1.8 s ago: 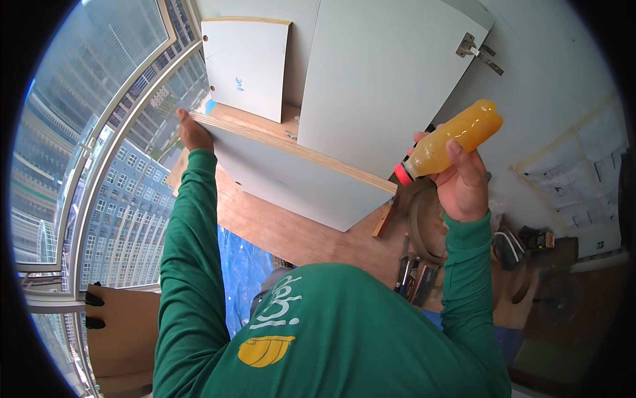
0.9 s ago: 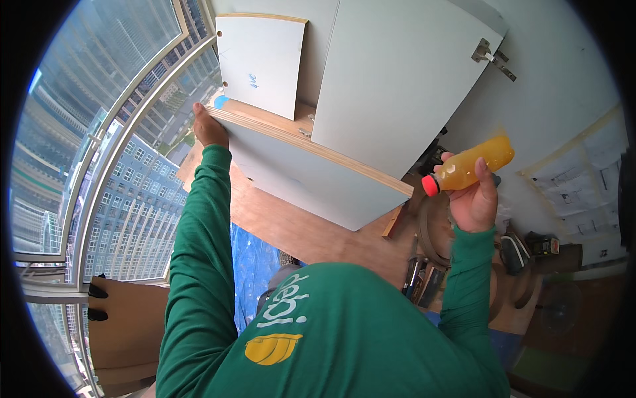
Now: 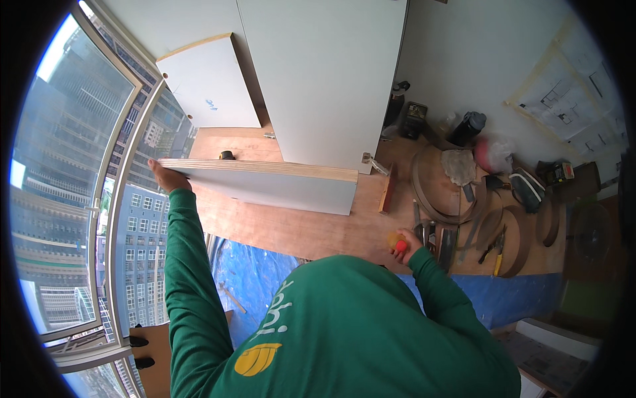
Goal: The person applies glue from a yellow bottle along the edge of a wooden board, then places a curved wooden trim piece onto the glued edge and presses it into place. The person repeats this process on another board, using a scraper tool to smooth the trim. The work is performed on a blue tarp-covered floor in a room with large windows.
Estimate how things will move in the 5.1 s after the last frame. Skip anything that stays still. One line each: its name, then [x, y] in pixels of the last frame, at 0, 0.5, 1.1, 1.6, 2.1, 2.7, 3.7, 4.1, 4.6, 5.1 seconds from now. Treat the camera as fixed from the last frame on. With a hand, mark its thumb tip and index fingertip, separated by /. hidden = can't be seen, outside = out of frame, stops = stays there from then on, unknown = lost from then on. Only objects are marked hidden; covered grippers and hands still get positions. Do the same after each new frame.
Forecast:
white laminated plywood board: [268, 184] [266, 186] [271, 180] [274, 179] [274, 179] [270, 183] [245, 162] [232, 173] [227, 203] [290, 163]
left hand: [147, 163]/[164, 157] [147, 164]/[163, 158] [150, 161]/[167, 155] [153, 156]/[164, 148] [151, 156]/[166, 147] [147, 165]/[168, 156] [173, 203]/[189, 185] [229, 220]/[260, 205] [288, 235]/[303, 244] [220, 209]/[201, 192]
right hand: [396, 229]/[389, 241] [400, 222]/[390, 236] [407, 220]/[391, 237] [419, 224]/[402, 236] [411, 239]/[404, 243] [377, 253]/[380, 260] [309, 175]/[331, 165] [213, 161]/[200, 134] [237, 188]/[216, 178] [220, 203]/[215, 192]

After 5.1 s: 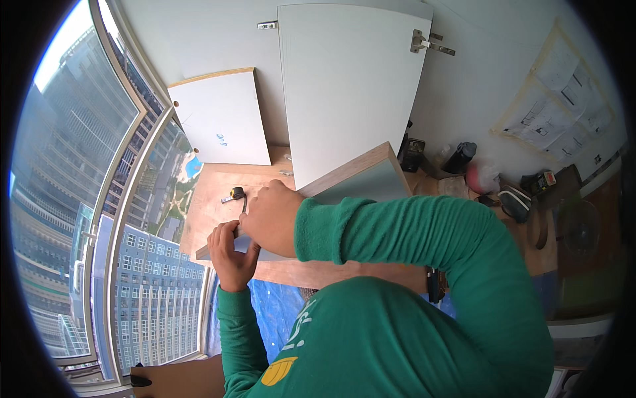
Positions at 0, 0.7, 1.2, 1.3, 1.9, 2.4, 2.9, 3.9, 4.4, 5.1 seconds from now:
white laminated plywood board: [333, 194] [279, 203] [264, 223] [260, 227] [273, 238] [263, 241] [286, 234] [308, 230] stops
left hand: [259, 239]/[239, 222] [211, 227]/[205, 223] [205, 165]/[197, 181] [191, 174]/[194, 189] [199, 195]/[210, 206] [177, 207]/[193, 209] [177, 206]/[194, 203] [304, 212]/[301, 213] [288, 189]/[288, 206] [303, 201]/[294, 211]
right hand: [268, 231]/[262, 221] [352, 208]/[369, 191] [330, 232]/[356, 216] [331, 233]/[357, 217] [334, 234]/[354, 220] [310, 235]/[317, 217] [360, 219]/[368, 223] [386, 218]/[375, 215] [384, 228]/[373, 217] [387, 216]/[375, 221]

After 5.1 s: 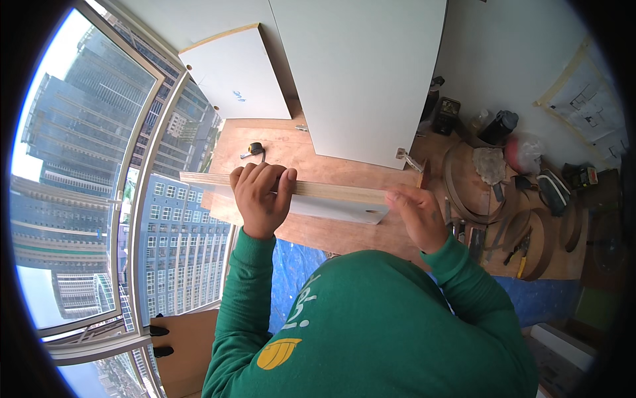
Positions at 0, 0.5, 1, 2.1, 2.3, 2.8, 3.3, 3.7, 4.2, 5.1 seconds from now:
white laminated plywood board: [298, 197] [301, 196] [324, 200] [334, 193] [337, 193] [339, 195] [320, 193] [310, 191] [309, 190] [306, 185]
long flat metal file with black handle: [448, 215] [448, 215] [448, 215] [448, 215] [448, 215] [448, 215] [451, 228] [456, 236] [437, 186] [378, 158]
metal hand tool with blue handle: hidden hidden [463, 239] [463, 239] [465, 240] [478, 238] [466, 246] stops
left hand: [293, 168]/[285, 178] [292, 165]/[285, 175] [291, 171]/[278, 179] [317, 165]/[296, 172] [319, 163]/[298, 170] [321, 167]/[301, 172] [332, 172]/[307, 175] [337, 172]/[311, 174] [314, 143]/[293, 161] [277, 144]/[281, 148]
right hand: [390, 193]/[379, 195] [390, 197]/[384, 193] [428, 207]/[429, 221] [444, 261]/[451, 260] [445, 261]/[454, 257] [463, 257]/[469, 253] [441, 253]/[448, 249] [451, 257]/[452, 254] [455, 217]/[453, 207] [434, 188]/[420, 158]

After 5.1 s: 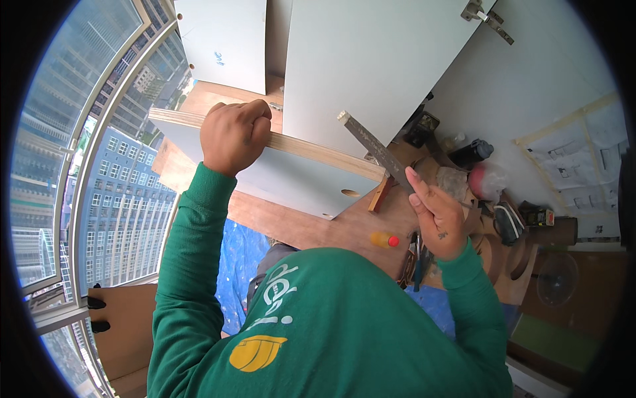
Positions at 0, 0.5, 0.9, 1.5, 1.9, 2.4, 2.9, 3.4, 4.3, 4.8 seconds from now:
white laminated plywood board: [278, 167] [275, 170] [274, 173] [273, 175] [270, 177] [271, 177] [272, 179] [272, 188] [261, 195] [258, 188]
long flat metal file with black handle: [383, 157] [365, 160] [364, 156] [379, 189] [375, 200] [369, 194] [353, 171] [370, 174] [351, 172] [359, 171]
left hand: [258, 116]/[260, 120] [255, 122]/[259, 124] [254, 124]/[258, 126] [252, 128]/[257, 130] [246, 132]/[254, 133] [247, 132]/[253, 134] [244, 136]/[250, 138] [270, 145]/[261, 151] [365, 195]/[359, 194] [359, 216]/[354, 199]
right hand: [412, 198]/[407, 166] [404, 205]/[396, 173] [403, 207]/[395, 172] [409, 223]/[405, 193] [408, 232]/[404, 202] [404, 226]/[399, 197] [396, 206]/[387, 174] [349, 220]/[353, 190] [337, 221]/[345, 207] [352, 216]/[356, 191]

